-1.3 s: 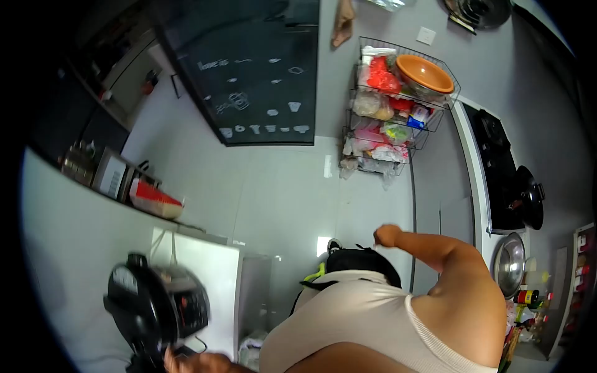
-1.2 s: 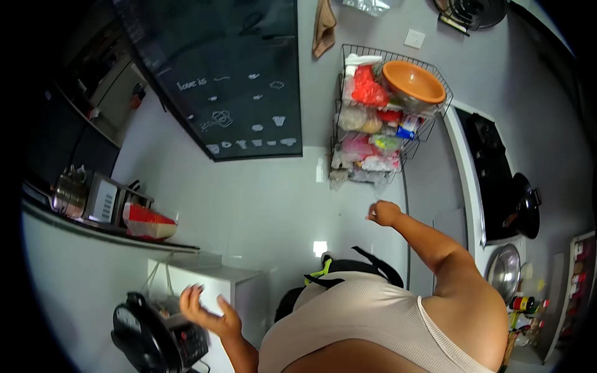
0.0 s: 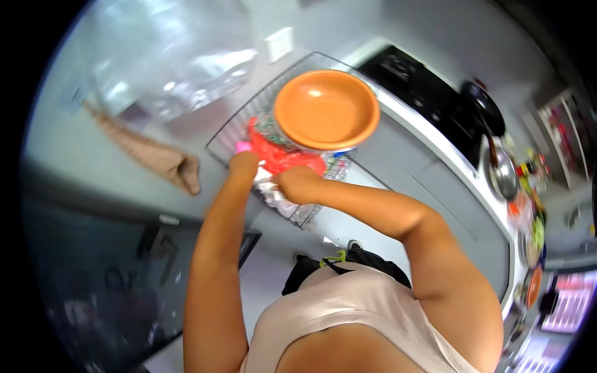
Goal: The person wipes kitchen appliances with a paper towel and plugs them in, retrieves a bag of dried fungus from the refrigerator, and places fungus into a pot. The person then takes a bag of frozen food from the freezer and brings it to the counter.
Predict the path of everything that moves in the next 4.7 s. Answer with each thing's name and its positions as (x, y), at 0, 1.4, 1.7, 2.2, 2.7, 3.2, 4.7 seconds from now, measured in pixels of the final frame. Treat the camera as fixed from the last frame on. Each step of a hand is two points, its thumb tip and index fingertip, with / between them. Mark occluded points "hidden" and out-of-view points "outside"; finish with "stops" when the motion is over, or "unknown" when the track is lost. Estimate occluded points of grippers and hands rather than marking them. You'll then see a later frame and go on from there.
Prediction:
white paper towel: hidden (480, 365) outside outside stops
left hand: (251, 164)/(251, 163) (482, 364)/(482, 364) outside outside stops
right hand: (280, 186)/(278, 184) outside/(468, 372) outside outside outside outside outside

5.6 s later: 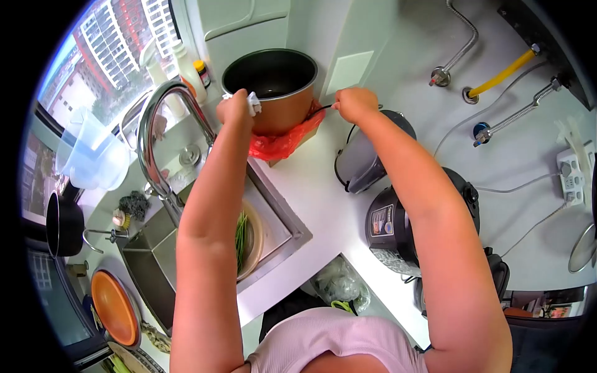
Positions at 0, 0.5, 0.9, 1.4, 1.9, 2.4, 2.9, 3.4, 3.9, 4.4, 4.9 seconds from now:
white paper towel: (251, 103) (245, 100) (256, 113) (256, 123) (330, 189) (336, 167) (332, 168) (327, 168) (323, 168) (388, 180) hidden
grey electric kettle: (366, 157) (366, 157) (366, 157) (366, 157) (366, 157) (381, 149) (374, 145) (384, 148) (385, 152) stops
black power cord with plug: (325, 107) (386, 71) (469, 60) (419, 105) (498, 144) (512, 181) (529, 195) (529, 175) (509, 180) (487, 199) (474, 196)
copper-colored inner pot: (272, 89) (263, 69) (269, 87) (272, 92) stops
large black pressure cooker: (410, 222) (410, 222) (410, 222) (410, 222) (410, 222) (410, 222) (410, 222) (410, 222) (410, 222) (425, 218) (418, 228)
left hand: (244, 88)/(243, 94) (235, 86)/(235, 89) (247, 102)/(246, 106) (244, 106)/(251, 114) (344, 200)/(338, 190) (357, 176)/(349, 168) (338, 159)/(339, 149) (343, 159)/(345, 150) (337, 180)/(330, 173) (397, 183)/(391, 184) (401, 211)/(386, 210)
right hand: (339, 105)/(341, 104) (434, 86)/(432, 92) (478, 106)/(470, 115) (445, 113)/(450, 117) (527, 145)/(522, 140) (546, 196)/(543, 188) (561, 218)/(558, 207) (565, 193)/(561, 187) (526, 182)/(520, 178) (487, 203)/(484, 204) (475, 204)/(470, 207)

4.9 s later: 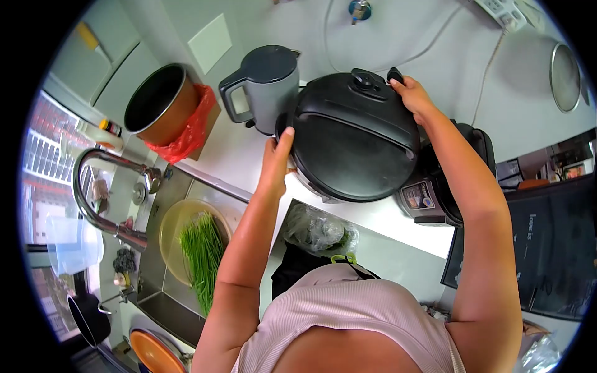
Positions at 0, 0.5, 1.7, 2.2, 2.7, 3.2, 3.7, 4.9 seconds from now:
white paper towel: hidden hidden hidden (213, 116) hidden hidden hidden (219, 156)
grey electric kettle: (264, 89) (264, 89) (264, 89) (264, 89) (269, 107) (281, 96) (290, 99) (287, 102)
black power cord with plug: (395, 75) (374, 74) (386, 64) (410, 57) (434, 70) (453, 60) (483, 24) (438, 39)
large black pressure cooker: (350, 136) (347, 154) (381, 141) stops
left hand: (287, 127)/(289, 135) (291, 172)/(289, 176) (374, 191)/(357, 190) (225, 123)/(222, 118) (245, 95)/(251, 94) (251, 98)/(257, 96) (258, 102)/(265, 100) (225, 158)/(227, 153)
right hand: (391, 79)/(391, 85) (370, 77)/(371, 80) (380, 67)/(381, 73) (399, 56)/(397, 59) (431, 58)/(424, 56) (491, 49)/(478, 42) (495, 14)/(480, 9) outside/(520, 6)

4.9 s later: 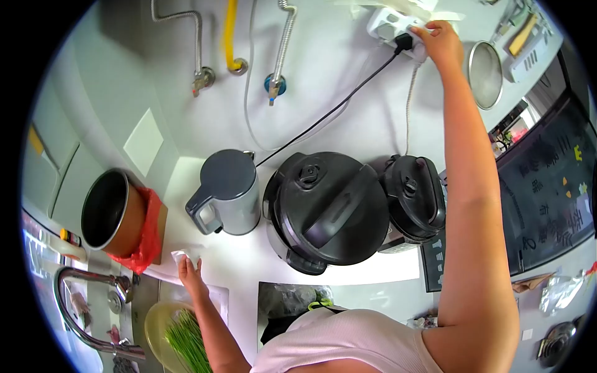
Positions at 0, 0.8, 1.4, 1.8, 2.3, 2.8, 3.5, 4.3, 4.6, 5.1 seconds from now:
white paper towel: (179, 256) (218, 228) (217, 248) (254, 240) stops
small white packet: hidden hidden hidden hidden hidden hidden hidden (242, 339) (241, 353) (343, 349)
left hand: (186, 260)/(185, 254) (215, 238)/(211, 233) (219, 256)/(218, 254) (264, 258)/(259, 243) (322, 343)/(324, 338) outside outside unknown
right hand: (413, 28)/(432, 26) (411, 73)/(415, 60) (384, 258)/(384, 252) (374, 303)/(374, 299) (391, 334)/(391, 334) outside (147, 314)/(131, 307) (247, 341)/(231, 339) (252, 352)/(239, 351) (342, 348)/(346, 345)

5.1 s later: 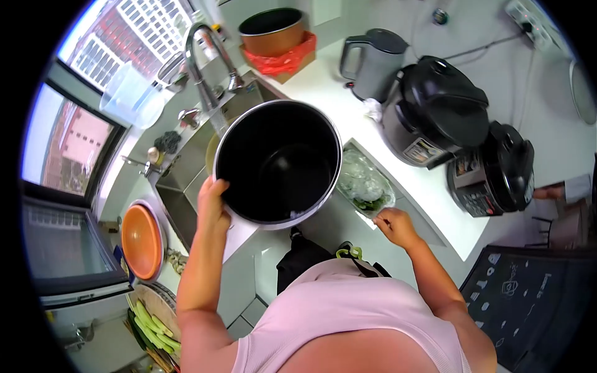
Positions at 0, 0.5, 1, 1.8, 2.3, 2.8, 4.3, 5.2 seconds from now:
black inner pot: (278, 164) (313, 105) (329, 102) (345, 107) (345, 107) (345, 107) hidden hidden
left hand: (226, 183)/(225, 172) (287, 115)/(290, 114) (294, 104)/(294, 115) (465, 274)/(470, 269) (502, 257)/(511, 253) (522, 243)/(525, 237) (561, 143)/(560, 142) (562, 108)/(562, 107)
right hand: (376, 221)/(380, 222) (407, 254)/(408, 259) (403, 253)/(407, 263) (501, 253)/(498, 254) (521, 254)/(520, 253) (520, 232)/(520, 231) (562, 161)/(562, 161) (557, 110)/(555, 110)

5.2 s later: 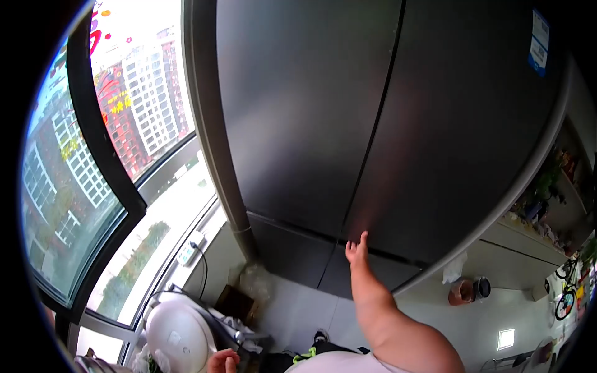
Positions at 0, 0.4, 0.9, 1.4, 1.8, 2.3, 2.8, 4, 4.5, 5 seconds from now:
dark grey refrigerator door: (457, 131) (470, 164) (546, 227) (554, 209) (566, 202) (566, 202) (566, 202) (539, 232) (481, 235) (491, 260)
left hand: (230, 358)/(232, 353) (256, 334)/(257, 327) (326, 337)/(330, 334) (421, 331)/(428, 325) (412, 302)/(419, 298) (388, 278)/(394, 276) (391, 270)/(395, 268) (462, 307)/(463, 282) (424, 263)/(429, 231) (449, 303)/(459, 290)
right hand: (365, 231)/(362, 231) (367, 279)/(364, 279) (489, 360)/(499, 335) (513, 325)/(524, 317) unknown

